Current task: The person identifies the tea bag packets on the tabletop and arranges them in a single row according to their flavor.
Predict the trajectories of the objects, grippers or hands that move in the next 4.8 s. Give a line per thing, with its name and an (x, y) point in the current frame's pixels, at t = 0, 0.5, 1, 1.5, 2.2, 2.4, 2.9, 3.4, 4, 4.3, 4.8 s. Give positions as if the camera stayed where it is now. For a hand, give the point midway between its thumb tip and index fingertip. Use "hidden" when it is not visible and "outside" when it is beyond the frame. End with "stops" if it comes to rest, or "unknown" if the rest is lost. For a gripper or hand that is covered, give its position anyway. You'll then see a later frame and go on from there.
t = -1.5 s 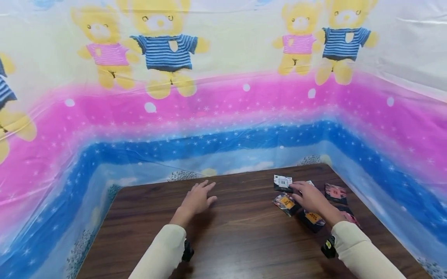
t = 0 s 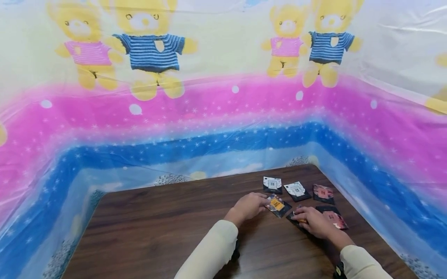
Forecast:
yellow and black tea packet: (278, 205) (280, 207) (279, 208) (275, 209) (265, 208) (260, 208) (246, 207) (231, 204) (212, 204) (201, 204) (186, 205)
left hand: (262, 202) (275, 204) (275, 206) (272, 206) (261, 206) (258, 205) (245, 203) (231, 202) (213, 201) (204, 201) (188, 202)

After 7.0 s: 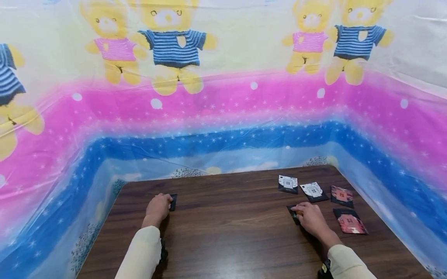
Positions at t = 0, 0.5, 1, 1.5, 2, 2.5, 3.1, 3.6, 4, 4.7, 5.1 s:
yellow and black tea packet: (300, 214) (283, 209) (266, 205) (253, 204) (239, 202) (225, 203) (212, 204) (203, 203) stops
right hand: (287, 209) (271, 205) (254, 201) (241, 200) (227, 197) (214, 198) (200, 199) (192, 198) (189, 197) (200, 189) (235, 180)

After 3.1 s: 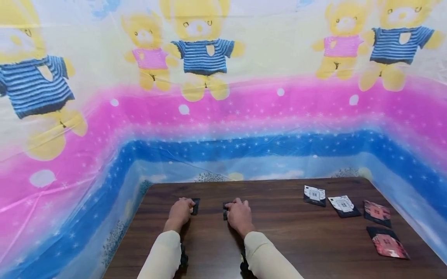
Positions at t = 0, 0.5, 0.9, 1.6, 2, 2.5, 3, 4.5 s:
yellow and black tea packet: (233, 210) (225, 209) stops
right hand: (222, 204) (214, 202) (211, 201) (222, 194) (257, 186) (288, 185) (303, 188) (296, 196)

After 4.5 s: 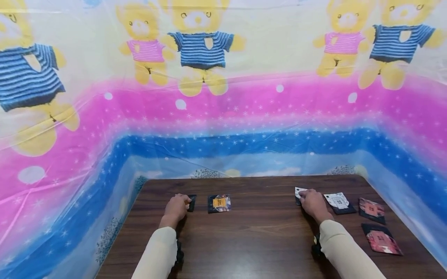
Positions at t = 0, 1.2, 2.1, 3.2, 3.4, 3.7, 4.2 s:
white and black tea packet: (305, 197) (286, 199) (268, 201) (249, 201) stops
right hand: (292, 193) (273, 196) (257, 197) (238, 198) (236, 198) (236, 194) (265, 190)

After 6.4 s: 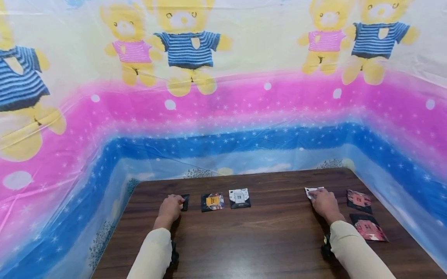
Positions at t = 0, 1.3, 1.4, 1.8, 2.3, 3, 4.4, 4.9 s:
white and black tea packet: (318, 196) (287, 197) (284, 197) (275, 196) (268, 197) stops
right hand: (302, 193) (272, 193) (270, 193) (261, 194) (254, 193) (250, 193) (310, 187) (339, 192)

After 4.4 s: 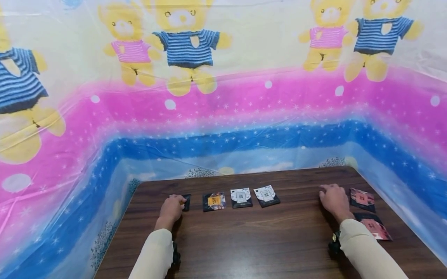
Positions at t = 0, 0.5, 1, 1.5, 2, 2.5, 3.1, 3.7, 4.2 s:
red and black tea packet: (362, 199) (361, 199) (359, 200) (357, 199) (351, 198) (341, 197) (324, 196) (311, 195) (301, 195)
right hand: (312, 186) (342, 191) (346, 198) (343, 193) (339, 194) (325, 192) (308, 190) (296, 190) (287, 189)

